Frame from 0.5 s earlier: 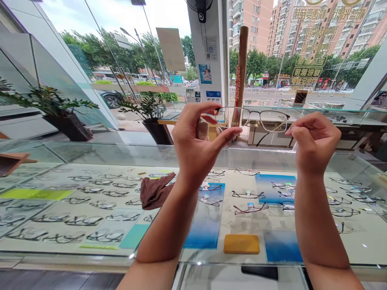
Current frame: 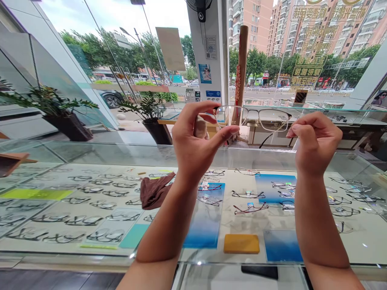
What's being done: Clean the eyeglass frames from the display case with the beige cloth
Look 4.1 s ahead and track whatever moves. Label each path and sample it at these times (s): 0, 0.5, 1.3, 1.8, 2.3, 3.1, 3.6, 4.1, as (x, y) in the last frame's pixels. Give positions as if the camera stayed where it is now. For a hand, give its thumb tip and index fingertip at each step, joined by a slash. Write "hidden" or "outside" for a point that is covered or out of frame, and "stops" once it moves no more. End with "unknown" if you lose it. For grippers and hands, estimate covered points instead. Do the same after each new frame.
silver and black eyeglasses: (252, 118) (251, 117) (251, 117) (252, 116) (254, 117) (245, 114) (249, 115) (250, 116)
left hand: (239, 131)/(220, 107) (235, 128)/(218, 106) (232, 128)/(219, 106) (234, 131)/(217, 106) (239, 132)/(220, 105) (224, 127)/(212, 102) (237, 132)/(219, 103) (235, 132)/(214, 99)
right hand: (295, 122)/(294, 133) (289, 122)/(290, 131) (290, 132)/(288, 134) (289, 132)/(284, 136) (284, 130)/(286, 134) (287, 120)/(286, 124) (288, 122)/(287, 124) (292, 114)/(286, 113)

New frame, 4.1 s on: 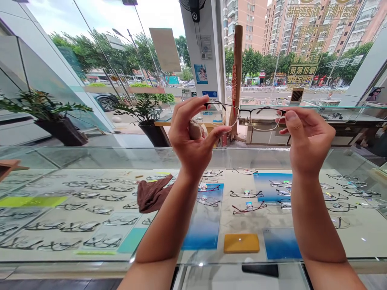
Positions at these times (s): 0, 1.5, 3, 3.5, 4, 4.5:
silver and black eyeglasses: (244, 116) (250, 117) (250, 117) (246, 117) (254, 118) (262, 126)
beige cleaning cloth: (195, 130) (208, 133) (209, 133) (209, 137) (219, 157) (224, 163)
left hand: (230, 132)/(208, 99) (237, 130)/(222, 104) (236, 130)/(222, 106) (234, 130)/(215, 100) (227, 121)/(232, 112) (240, 125)/(246, 135)
right hand: (286, 112)/(281, 111) (286, 107)/(277, 118) (283, 108)/(269, 119) (279, 111)/(265, 120) (266, 121)/(258, 107) (252, 131)/(253, 122)

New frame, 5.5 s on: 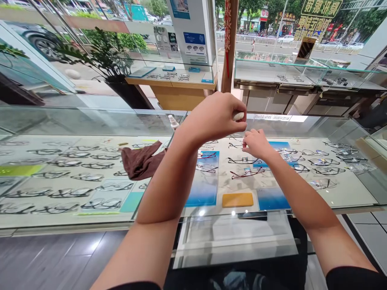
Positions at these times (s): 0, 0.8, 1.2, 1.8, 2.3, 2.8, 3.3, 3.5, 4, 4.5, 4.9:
black thin-rimmed eyeglasses: (236, 138) (236, 138) (252, 138) (247, 105) hidden hidden hidden hidden hidden hidden hidden
beige cleaning cloth: (238, 117) (216, 140) (218, 139) (230, 107) (209, 103) (214, 104) (224, 104) (224, 104) (226, 104) (228, 103) (220, 107)
left hand: (240, 123)/(238, 128) (241, 138)/(241, 136) (238, 137)/(239, 140) (235, 111)/(232, 115) (250, 85)/(237, 96) (252, 83)/(243, 93) (261, 89)/(250, 98) (261, 90)/(250, 99) (260, 88)/(250, 97) (265, 92)/(254, 103) (256, 77)/(246, 89)
right hand: (244, 148)/(245, 150) (251, 143)/(255, 144) (253, 139)/(257, 139) (255, 135)/(259, 135) (265, 104)/(267, 111) (268, 104)/(270, 107) (266, 98)/(270, 103) (264, 97)/(270, 103) (257, 99)/(259, 104) (252, 98)/(257, 102) (268, 88)/(266, 93)

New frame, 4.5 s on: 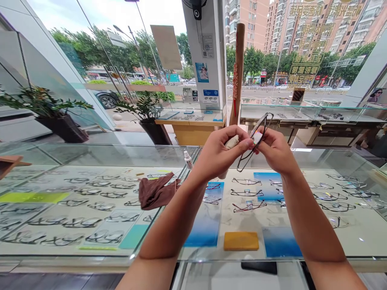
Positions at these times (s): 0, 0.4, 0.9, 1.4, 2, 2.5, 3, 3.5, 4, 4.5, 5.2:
black thin-rimmed eyeglasses: (255, 143) (248, 131) (247, 131) (243, 135) (245, 134) (229, 120) (244, 134) (253, 138) (250, 144) (248, 147) (258, 139)
beige cleaning cloth: (229, 146) (225, 148) (223, 147) (223, 137) (226, 137) (216, 131) (227, 147) (230, 140) hidden hidden (212, 139)
left hand: (255, 139)/(249, 145) (248, 130)/(242, 136) (247, 127)/(241, 135) (242, 134)/(235, 140) (247, 131)/(238, 137) (229, 118)/(226, 128) (248, 134)/(242, 137) (242, 138)/(243, 139) (241, 146)/(242, 147) (240, 149)/(240, 150) (221, 137)/(218, 140)
right hand: (247, 141)/(251, 143) (259, 135)/(257, 138) (251, 137)/(255, 140) (281, 118)/(282, 118) (264, 133)/(268, 113) (262, 144)/(256, 130) (232, 146)/(233, 141) (243, 145)/(239, 144) (243, 152)/(245, 155) (243, 156)/(245, 160) (248, 151)/(243, 151)

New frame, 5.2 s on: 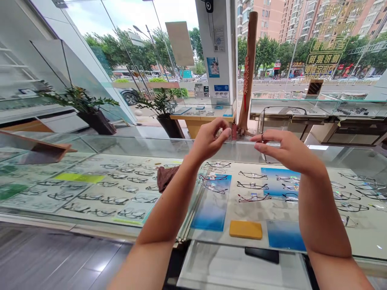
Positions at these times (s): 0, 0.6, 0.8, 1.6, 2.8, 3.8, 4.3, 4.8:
black thin-rimmed eyeglasses: (265, 134) (257, 134) (256, 134) (264, 150) (254, 159) (260, 151) (260, 151) (263, 149)
beige cleaning cloth: (220, 132) hidden hidden (182, 174) (182, 174) (181, 173) (181, 173) (199, 156)
small spray bottle: (199, 150) (199, 150) (199, 150) (230, 156) (233, 168) (201, 148) stops
left hand: (229, 131)/(226, 134) (195, 160)/(192, 155) (205, 154)/(197, 146) (238, 154)/(234, 152) (242, 164)/(237, 172) (206, 150)/(203, 149) (188, 166)/(183, 164) (198, 142)/(204, 149)
right hand: (254, 144)/(250, 145) (250, 142)/(244, 146) (249, 142)/(244, 147) (257, 156)/(255, 160) (250, 158)/(242, 164) (256, 153)/(248, 156) (257, 152)/(249, 155) (260, 149)/(252, 153)

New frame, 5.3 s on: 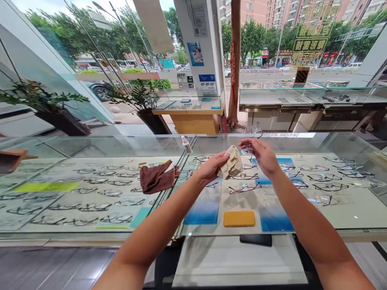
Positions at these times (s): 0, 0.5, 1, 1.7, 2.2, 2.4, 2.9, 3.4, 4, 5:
black thin-rimmed eyeglasses: (255, 139) (248, 143) (245, 142) (235, 147) (235, 148) (234, 148) (232, 149) (232, 146) (230, 146) (237, 148)
beige cleaning cloth: (231, 163) (229, 163) (229, 164) (229, 169) (227, 170) (226, 170) (227, 171) (220, 166) (224, 166) (228, 169)
left hand: (231, 154)/(235, 155) (231, 155)/(236, 153) (232, 156)/(237, 156) (241, 167)/(237, 167) (240, 162)/(240, 164) (240, 161)/(238, 159) (235, 158)/(236, 166) (234, 155)/(230, 159) (237, 158)/(237, 158) (242, 166)/(240, 163)
right hand: (250, 138)/(241, 142) (245, 144)/(237, 149) (243, 145)/(236, 152) (237, 150)/(228, 154) (236, 150)/(227, 154) (234, 152)/(225, 157) (235, 153)/(227, 158) (240, 157)/(241, 160) (244, 160)/(245, 163) (238, 152)/(239, 151)

